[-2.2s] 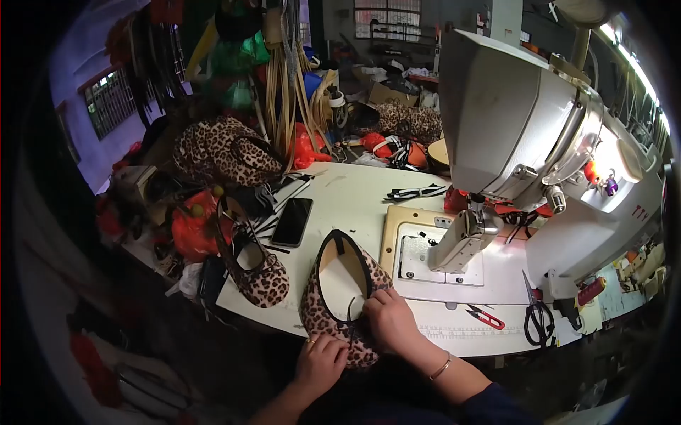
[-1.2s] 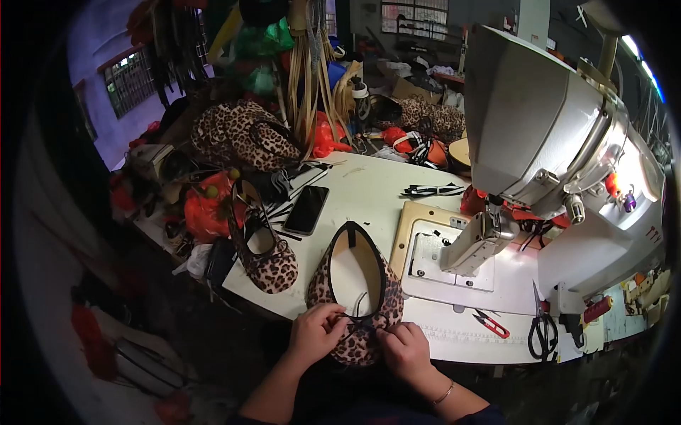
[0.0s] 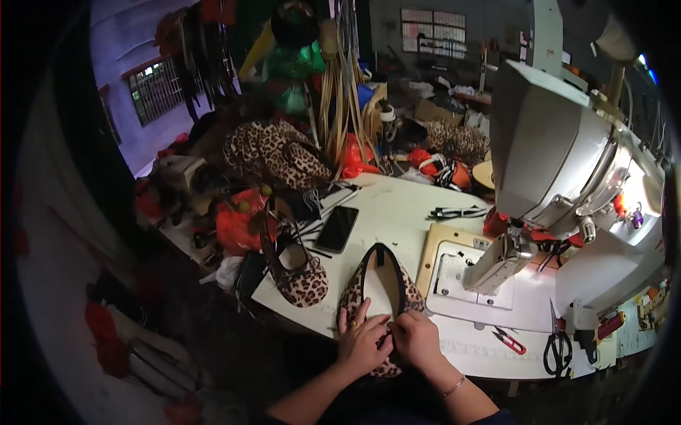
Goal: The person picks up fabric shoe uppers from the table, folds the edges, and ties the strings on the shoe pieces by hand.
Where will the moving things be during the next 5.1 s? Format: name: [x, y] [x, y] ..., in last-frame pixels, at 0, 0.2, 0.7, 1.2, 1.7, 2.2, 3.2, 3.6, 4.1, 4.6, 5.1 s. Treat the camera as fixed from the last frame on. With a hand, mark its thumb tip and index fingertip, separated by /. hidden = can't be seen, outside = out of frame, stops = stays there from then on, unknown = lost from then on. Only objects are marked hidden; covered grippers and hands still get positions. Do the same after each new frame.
leopard-print shoe upper with black string: [381, 305] [381, 306] [304, 200] [292, 252] stops
leopard-print shoe upper with black string: hidden hidden [372, 314] [378, 302] [376, 299] [380, 308] [388, 303] [384, 308] [382, 299] stops
left hand: [390, 339]/[382, 338] [392, 341]/[380, 333] [315, 224]/[304, 223] [378, 321]/[376, 314] [394, 321]/[388, 317] [388, 326]/[388, 322] [396, 352]/[401, 343] [391, 345]/[389, 337] [378, 336]/[377, 329] [392, 352]/[395, 351] [372, 332]/[371, 328]
right hand: [392, 326]/[399, 326] [408, 327]/[417, 317] [387, 367]/[389, 350] [395, 353]/[401, 335] [381, 376]/[376, 354] [391, 337]/[393, 326] [400, 341]/[404, 335] [403, 339]/[406, 330] [469, 304]/[461, 300] [410, 348]/[411, 330] [403, 334]/[401, 328]

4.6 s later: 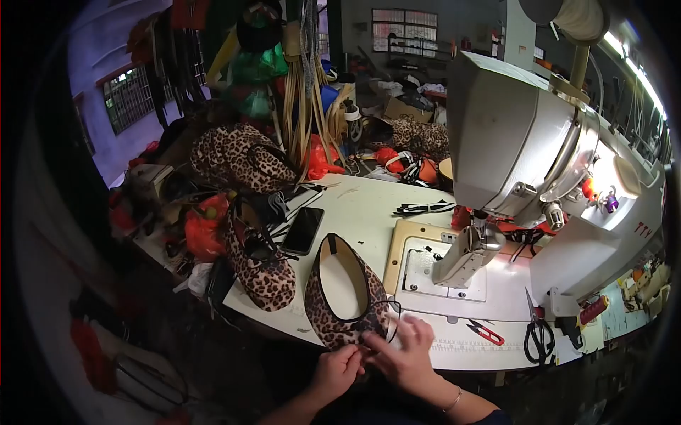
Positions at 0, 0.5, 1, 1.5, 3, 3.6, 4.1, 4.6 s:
left hand: [363, 353]/[366, 351] [341, 333]/[340, 329] [344, 325]/[347, 323] [339, 322]/[339, 319] [348, 321]/[347, 316] [349, 336]/[338, 332] [346, 336]/[335, 332] [348, 340]/[341, 337]
right hand: [379, 347]/[379, 330] [373, 333]/[370, 328] [370, 334]/[370, 325] [360, 326]/[359, 321] [358, 324]/[359, 317] [380, 339]/[383, 327] [360, 319]/[358, 312] [356, 308]/[359, 304]

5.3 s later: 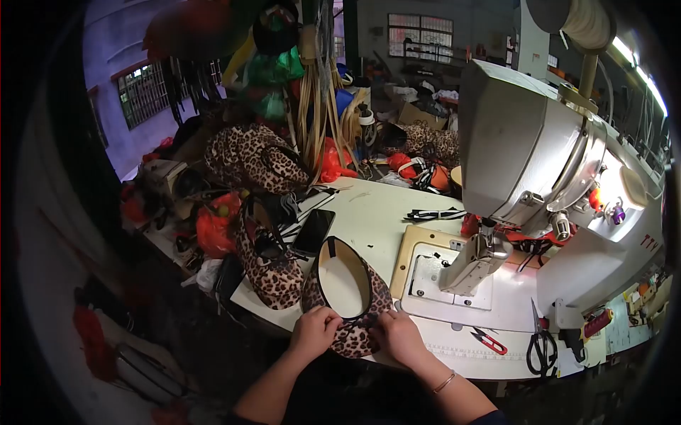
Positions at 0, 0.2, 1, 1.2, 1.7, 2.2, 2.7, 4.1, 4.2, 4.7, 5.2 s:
leopard-print shoe upper with black string: [348, 297] [347, 299] [349, 297] [350, 291] [320, 193] [260, 245] [266, 240] stops
stack of leopard-print shoe uppers: [256, 158] [256, 158] [256, 158] [256, 158] [256, 158] [256, 158] [256, 160] [272, 148] [272, 147] [364, 149] [378, 193]
left hand: [340, 321]/[336, 320] [336, 320]/[331, 320] [355, 324]/[352, 316] [364, 324]/[359, 317] [312, 227]/[307, 220] [277, 230]/[266, 225] [227, 155]/[217, 170] [255, 137]/[254, 143] [261, 140]/[264, 140] [337, 87]/[346, 87] [339, 163]/[366, 161]
right hand: [371, 334]/[381, 328] [374, 335]/[381, 328] [368, 318]/[376, 314] [373, 316]/[379, 311] [417, 346]/[422, 344] [397, 332]/[402, 329] [321, 215]/[326, 204] [302, 184]/[312, 168] [303, 184]/[312, 169] [347, 172]/[364, 160] [360, 144]/[362, 148]

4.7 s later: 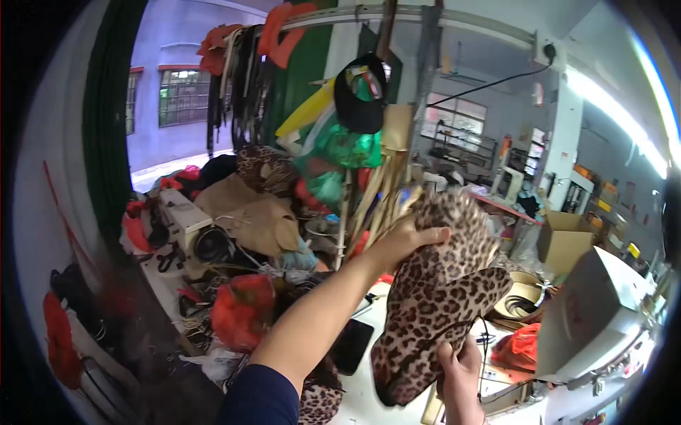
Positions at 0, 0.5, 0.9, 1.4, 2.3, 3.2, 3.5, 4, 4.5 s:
stack of leopard-print shoe uppers: [438, 295] [429, 330] [427, 333] [434, 330] [413, 314] [407, 317] stops
leopard-print shoe upper with black string: hidden hidden hidden [392, 294] [371, 205] outside outside outside outside
left hand: [447, 234]/[441, 223] [408, 306]/[429, 299] [372, 332]/[392, 328] [400, 318]/[378, 302] [355, 195]/[352, 191] outside outside outside outside
right hand: [436, 342]/[447, 321] [435, 287]/[432, 289] [420, 292]/[412, 299] [412, 374]/[431, 345] [399, 372]/[404, 351] outside outside outside outside/[434, 421]

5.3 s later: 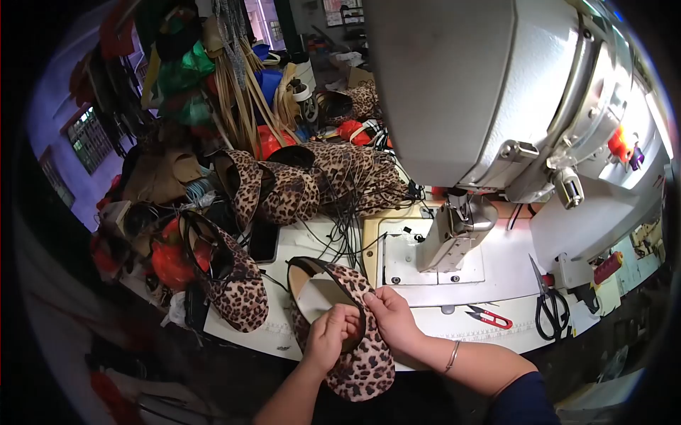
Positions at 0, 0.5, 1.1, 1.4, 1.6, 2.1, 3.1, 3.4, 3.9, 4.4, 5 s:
leopard-print shoe upper with black string: [344, 325] [336, 325] [342, 325] [347, 325] [347, 325] [350, 327] [340, 322] [339, 328] [331, 328] [374, 300] [343, 300]
left hand: [343, 308]/[357, 315] [362, 317]/[357, 324] [360, 310]/[357, 319] [335, 305]/[351, 315] [353, 313]/[352, 320] [351, 321]/[358, 316] [338, 311]/[339, 322] [334, 318]/[337, 312] [289, 288]/[299, 298] [329, 325]/[342, 311] [310, 329]/[312, 308]
right hand: [365, 295]/[365, 302] [362, 306]/[365, 308] [365, 306]/[368, 306] [372, 300]/[374, 299] [370, 305]/[372, 303] [374, 298]/[372, 296] [351, 326]/[344, 315] [351, 327]/[344, 315] [350, 329]/[341, 318] [398, 293]/[388, 286] [391, 288]/[384, 277]

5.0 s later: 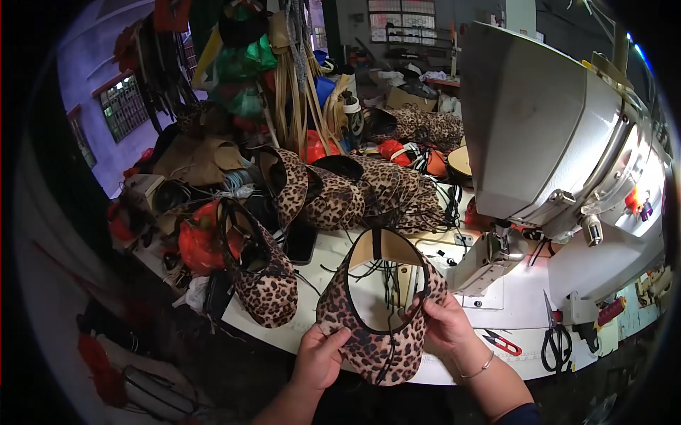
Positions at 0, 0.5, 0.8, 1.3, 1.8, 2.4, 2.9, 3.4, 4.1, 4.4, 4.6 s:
left hand: [345, 331]/[349, 312] [348, 324]/[343, 314] [389, 323]/[386, 321] [375, 337]/[379, 333] [367, 343]/[369, 320] [368, 350]/[369, 332] [366, 349]/[368, 343] [367, 355]/[368, 347] [384, 374]/[386, 367] [370, 353]/[365, 346] [369, 352]/[364, 346]
right hand: [427, 302]/[422, 291] [391, 364]/[380, 346] [375, 385]/[368, 379] [432, 331]/[450, 306] [382, 351]/[374, 338] [380, 343]/[381, 334] [395, 328]/[396, 323] [444, 324]/[444, 317] [404, 369]/[395, 356] [419, 355]/[416, 347] [411, 352]/[410, 347]

